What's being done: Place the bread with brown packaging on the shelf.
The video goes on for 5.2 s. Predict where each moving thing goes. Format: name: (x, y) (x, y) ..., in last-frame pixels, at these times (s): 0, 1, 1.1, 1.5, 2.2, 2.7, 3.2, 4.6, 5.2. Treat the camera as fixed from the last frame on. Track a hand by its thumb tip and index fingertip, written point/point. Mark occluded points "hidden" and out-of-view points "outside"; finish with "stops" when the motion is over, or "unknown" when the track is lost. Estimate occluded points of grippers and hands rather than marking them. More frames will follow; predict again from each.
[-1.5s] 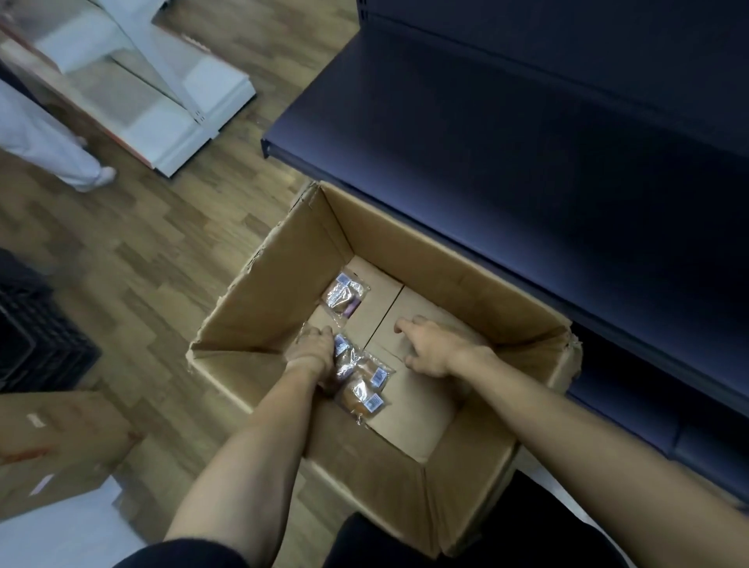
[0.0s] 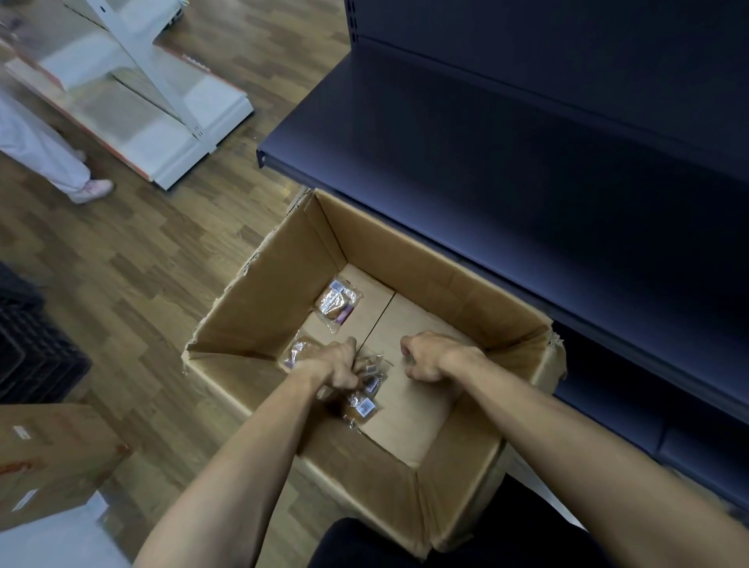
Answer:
small bread in brown-labelled clear wrapper: (337, 384) (376, 346) (377, 333) (322, 250) (248, 7) hidden hidden hidden hidden
left hand: (357, 388)/(351, 363) (361, 367)/(363, 324) (356, 358)/(359, 316) (308, 266)/(294, 229) (236, 175)/(142, 30) unknown
right hand: (410, 369)/(407, 352) (395, 373)/(391, 307) (387, 368)/(381, 290) (329, 281)/(321, 225) (326, 80)/outside unknown

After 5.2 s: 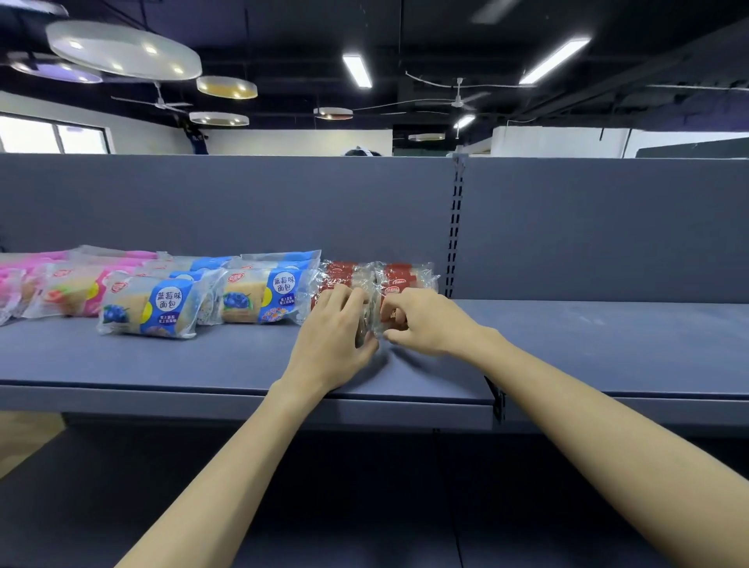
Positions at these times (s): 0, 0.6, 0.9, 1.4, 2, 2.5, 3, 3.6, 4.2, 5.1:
small bread in brown-labelled clear wrapper: (397, 307) (392, 303) (395, 302) (392, 309) (374, 310) stops
left hand: (368, 337)/(364, 311) (367, 335)/(363, 311) (368, 336)/(364, 310) (329, 350)/(329, 320) (76, 380)/(79, 330) outside outside outside outside outside
right hand: (388, 330)/(391, 320) (382, 333)/(385, 317) (389, 333)/(393, 315) (392, 316)/(392, 289) (140, 331)/(141, 291) outside outside outside outside outside

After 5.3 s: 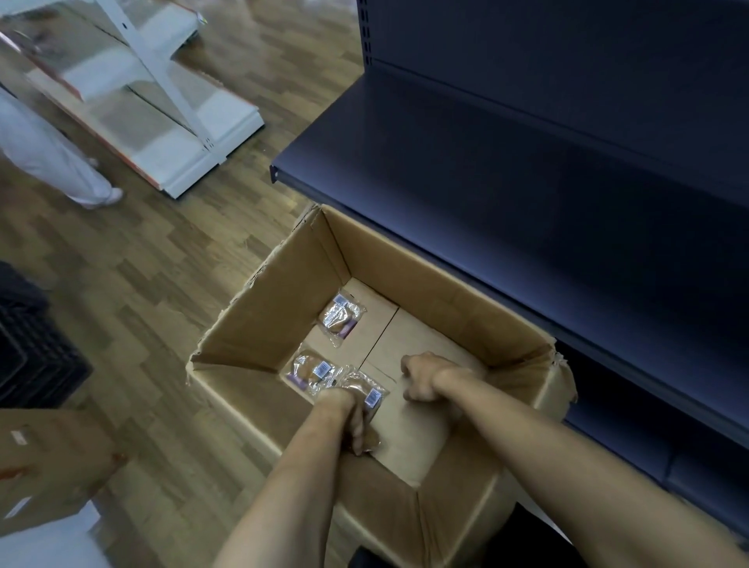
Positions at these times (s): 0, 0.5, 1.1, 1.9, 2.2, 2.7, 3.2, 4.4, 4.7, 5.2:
small bread in brown-labelled clear wrapper: (364, 437) (353, 404) (355, 320) (301, 314) (282, 278) (435, 89) hidden hidden hidden hidden
left hand: (353, 450)/(360, 428) (341, 414)/(352, 383) (343, 353)/(346, 295) (303, 343)/(294, 265) (268, 329)/(214, 218) (319, 272)/(292, 136) unknown
right hand: (409, 391)/(407, 370) (403, 382)/(405, 359) (371, 358)/(366, 273) (331, 327)/(311, 269) (331, 297)/(309, 223) (473, 176)/outside unknown

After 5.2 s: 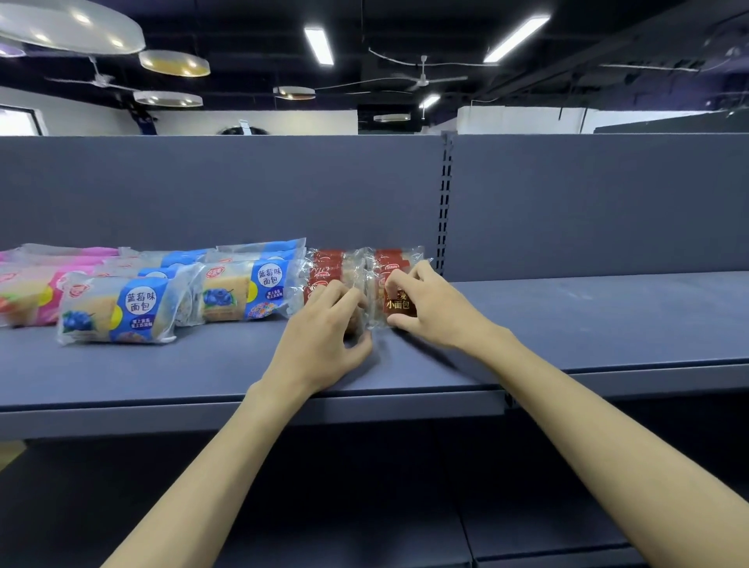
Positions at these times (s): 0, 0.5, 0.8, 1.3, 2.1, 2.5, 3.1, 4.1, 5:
left hand: (369, 334)/(363, 312) (367, 337)/(364, 312) (362, 341)/(358, 320) (248, 356)/(252, 313) outside outside outside outside outside
right hand: (388, 316)/(391, 294) (397, 337)/(394, 311) (402, 350)/(398, 322) (301, 348)/(287, 309) outside outside outside outside outside

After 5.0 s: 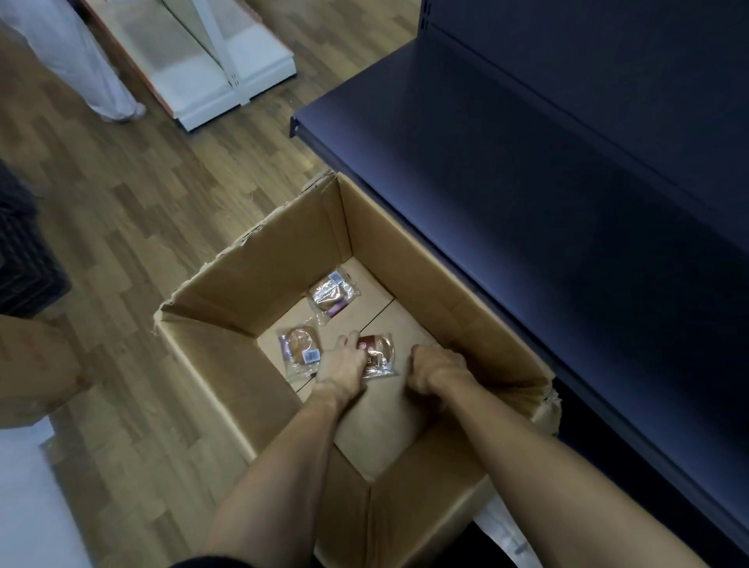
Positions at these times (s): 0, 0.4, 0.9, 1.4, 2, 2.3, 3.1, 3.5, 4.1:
small bread in brown-labelled clear wrapper: (374, 355) (376, 355) (382, 354) (389, 366) (353, 359) (323, 335) (496, 558) hidden hidden
left hand: (360, 376)/(357, 356) (366, 390)/(362, 339) (374, 381)/(373, 338) (381, 390)/(376, 346) (335, 374)/(346, 316) (310, 369)/(310, 300) (449, 538)/(545, 439) unknown
right hand: (413, 371)/(415, 354) (401, 383)/(403, 369) (401, 385)/(403, 372) (402, 378)/(405, 366) (378, 374)/(376, 320) (350, 385)/(354, 299) outside/(579, 469) unknown

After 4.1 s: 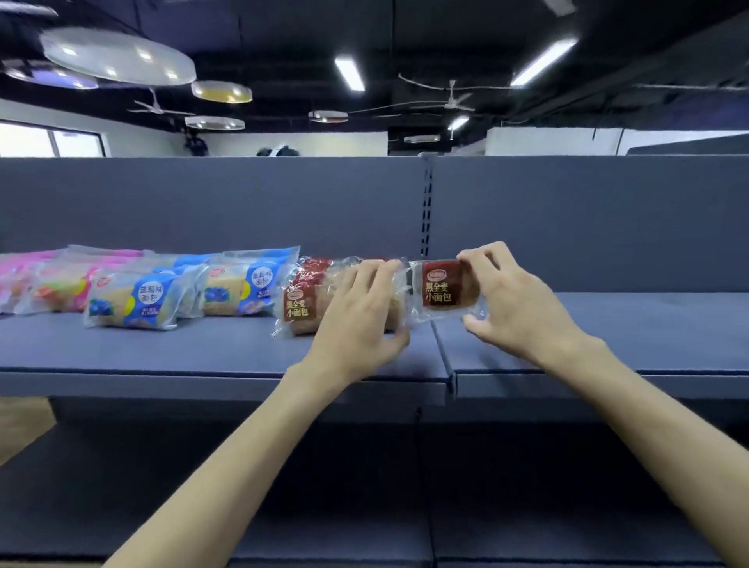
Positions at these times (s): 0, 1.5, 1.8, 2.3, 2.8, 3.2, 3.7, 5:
small bread in brown-labelled clear wrapper: (447, 286) (432, 270) (431, 271) (433, 271) (432, 272) (431, 271) (431, 268) hidden
left hand: (401, 326)/(395, 267) (439, 314)/(441, 296) (438, 311)/(437, 294) (436, 311)/(437, 294) (435, 311)/(436, 295) (436, 312)/(437, 295) (432, 318)/(436, 303) outside
right hand: (471, 315)/(464, 266) (428, 292)/(442, 259) (432, 290)/(446, 259) (435, 281)/(451, 248) (432, 293)/(431, 287) (433, 288)/(429, 280) (439, 277)/(436, 264) outside

